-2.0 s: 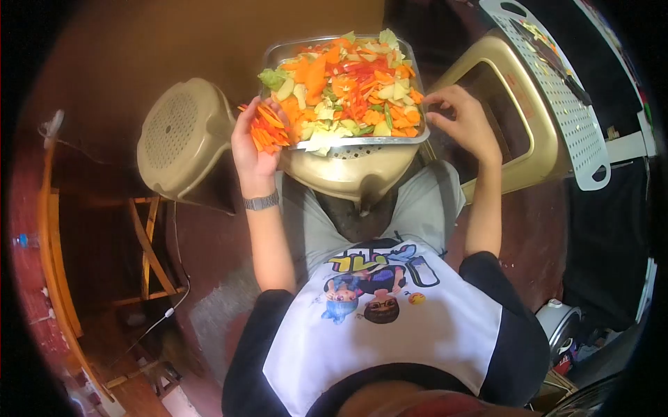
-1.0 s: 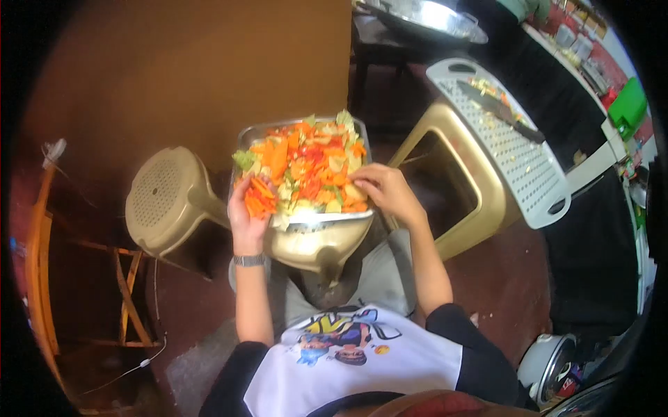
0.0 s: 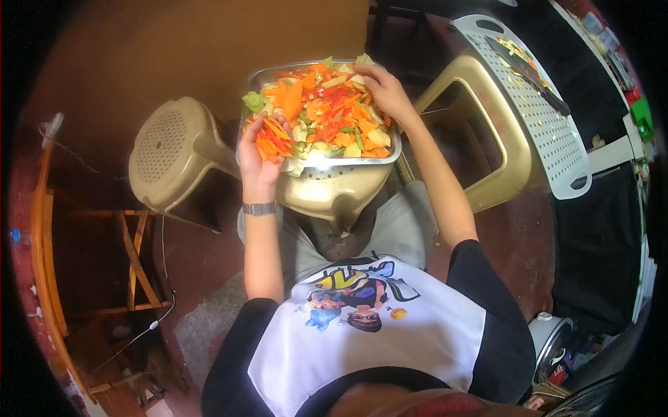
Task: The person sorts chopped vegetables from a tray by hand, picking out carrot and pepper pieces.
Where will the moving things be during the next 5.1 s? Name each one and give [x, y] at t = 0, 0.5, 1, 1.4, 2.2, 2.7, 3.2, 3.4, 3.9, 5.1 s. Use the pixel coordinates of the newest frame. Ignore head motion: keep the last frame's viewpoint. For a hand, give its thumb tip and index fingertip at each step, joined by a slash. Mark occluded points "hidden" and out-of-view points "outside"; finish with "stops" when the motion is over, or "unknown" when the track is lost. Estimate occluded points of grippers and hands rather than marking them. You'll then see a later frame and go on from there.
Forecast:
bunch of carrot and red pepper strips: [273, 140] [285, 144] [288, 143] [295, 133] [269, 150] [275, 151] [301, 144] [289, 153] [288, 152] [276, 152]
left hand: [259, 120]/[267, 113] [271, 123]/[279, 116] [274, 121]/[282, 114] [274, 106]/[285, 100] [253, 127]/[262, 124] [260, 125]/[268, 124] [288, 118]/[300, 114] [275, 126]/[285, 124] [276, 128]/[287, 123] [263, 129]/[272, 123]
right hand: [366, 78]/[358, 71] [356, 97]/[352, 89] [348, 90]/[349, 82] [299, 113]/[310, 100] [376, 86]/[365, 74] [383, 74]/[382, 70] [338, 92]/[332, 83] [344, 82]/[343, 74] [364, 106]/[359, 95] [342, 117]/[335, 110]

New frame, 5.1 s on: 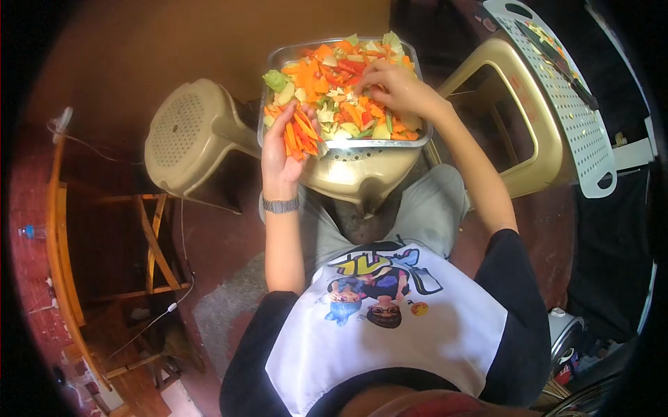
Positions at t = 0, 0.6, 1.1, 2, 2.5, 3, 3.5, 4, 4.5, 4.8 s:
bunch of carrot and red pepper strips: [301, 133] [287, 129] [290, 118] [278, 128] [286, 119] [286, 127] [287, 126] [305, 106] [302, 109] [305, 103]
left hand: [287, 109]/[296, 103] [272, 106]/[280, 100] [275, 94]/[282, 91] [263, 106]/[267, 101] [270, 96]/[276, 92] [272, 96]/[278, 95] [270, 101]/[279, 99] [290, 78]/[300, 74] [285, 81]/[299, 77] [286, 76]/[302, 69]
right hand: [371, 97]/[363, 89] [365, 123]/[352, 112] [310, 88]/[306, 83] [318, 102]/[331, 96] [321, 78]/[329, 73] [291, 108]/[294, 98] [348, 73]/[348, 61] [346, 49]/[341, 49] [350, 42]/[353, 42] [313, 53]/[315, 47]

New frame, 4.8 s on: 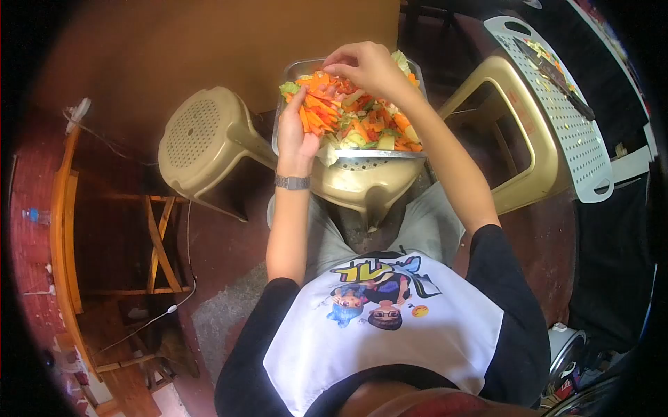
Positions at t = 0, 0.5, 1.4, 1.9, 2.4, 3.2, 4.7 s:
bunch of carrot and red pepper strips: [318, 113] [312, 121] [318, 125] [292, 141] [292, 143] [298, 142] [299, 141]
left hand: [303, 87]/[317, 82] [298, 96]/[308, 92] [306, 99]/[314, 91] [277, 118]/[282, 115] [279, 120]/[286, 116] [286, 119]/[290, 116] [286, 121]/[291, 116]
right hand: [329, 67]/[330, 62] [370, 80]/[374, 77] [329, 106]/[328, 96] [373, 80]/[370, 74] [353, 74]/[352, 70] [327, 71]/[331, 68] [377, 85]/[375, 81]

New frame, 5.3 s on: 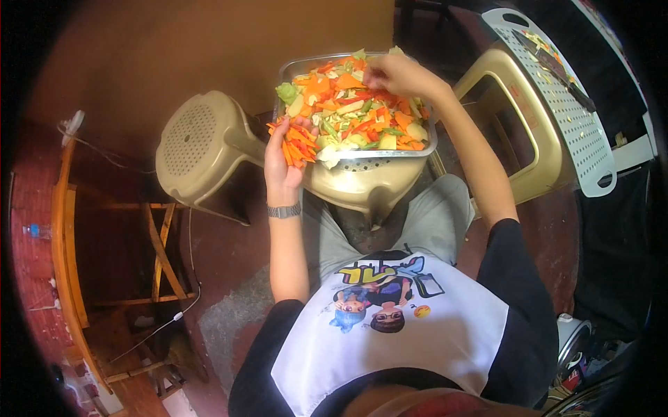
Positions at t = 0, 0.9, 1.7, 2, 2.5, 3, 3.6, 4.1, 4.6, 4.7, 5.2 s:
bunch of carrot and red pepper strips: [299, 145] [318, 133] [318, 134] [320, 137] [318, 141] [287, 151] [289, 149] [288, 149] [287, 149] [286, 146] [376, 77]
left hand: [283, 123]/[288, 118] [301, 107]/[311, 102] [298, 105]/[310, 103] [297, 111]/[308, 109] [303, 112]/[311, 108] [273, 125]/[279, 125] [273, 128]/[277, 125] [272, 129]/[276, 127] [273, 126]/[277, 123] [274, 121]/[279, 119] [367, 26]/[377, 36]
right hand: [374, 83]/[370, 80] [366, 78]/[367, 84] [377, 75]/[373, 69] [372, 101]/[379, 99] [344, 110]/[344, 102] [368, 102]/[366, 94] [334, 99]/[335, 94] [339, 78]/[332, 81] [369, 89]/[354, 80] [373, 75]/[364, 77] [431, 36]/[426, 23]

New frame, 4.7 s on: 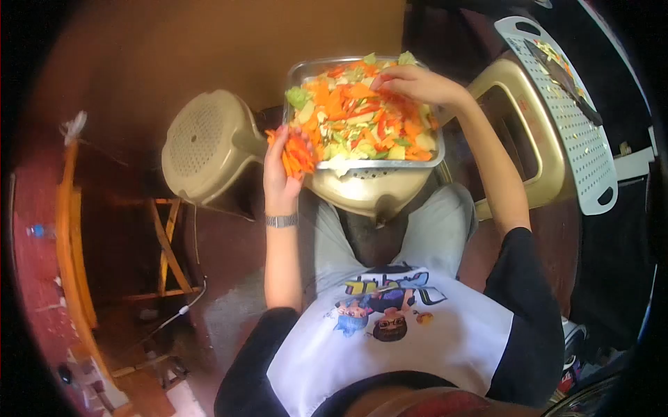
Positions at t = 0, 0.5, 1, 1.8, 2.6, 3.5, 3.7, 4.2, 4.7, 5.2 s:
bunch of carrot and red pepper strips: [296, 155] [395, 115] hidden [267, 159] [339, 155] [361, 157] [364, 150] [336, 156] [348, 157] [355, 151]
left hand: [284, 131]/[289, 128] [388, 56]/[395, 62] unknown
right hand: [384, 87]/[375, 87] [455, 83]/[448, 59] unknown

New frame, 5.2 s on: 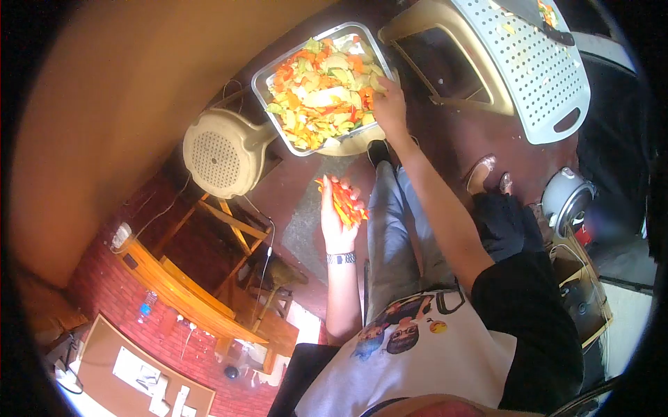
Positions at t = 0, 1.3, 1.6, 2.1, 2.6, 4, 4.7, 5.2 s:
bunch of carrot and red pepper strips: [345, 203] [352, 202] [356, 193] [324, 183] [324, 185] [348, 142] [337, 155] [341, 150]
left hand: [323, 182]/[335, 181] [327, 176]/[341, 179] [335, 160]/[350, 165] [311, 145]/[325, 153] [315, 149]/[326, 155] [340, 114]/[354, 117] [338, 130]/[341, 126] [343, 129]/[348, 122]
right hand: [372, 92]/[377, 79] [378, 118]/[390, 96] [371, 126]/[394, 98] [366, 123]/[390, 116] [397, 130]/[389, 118] [387, 130]/[383, 121] [389, 105]/[389, 98] [396, 112]/[396, 110]

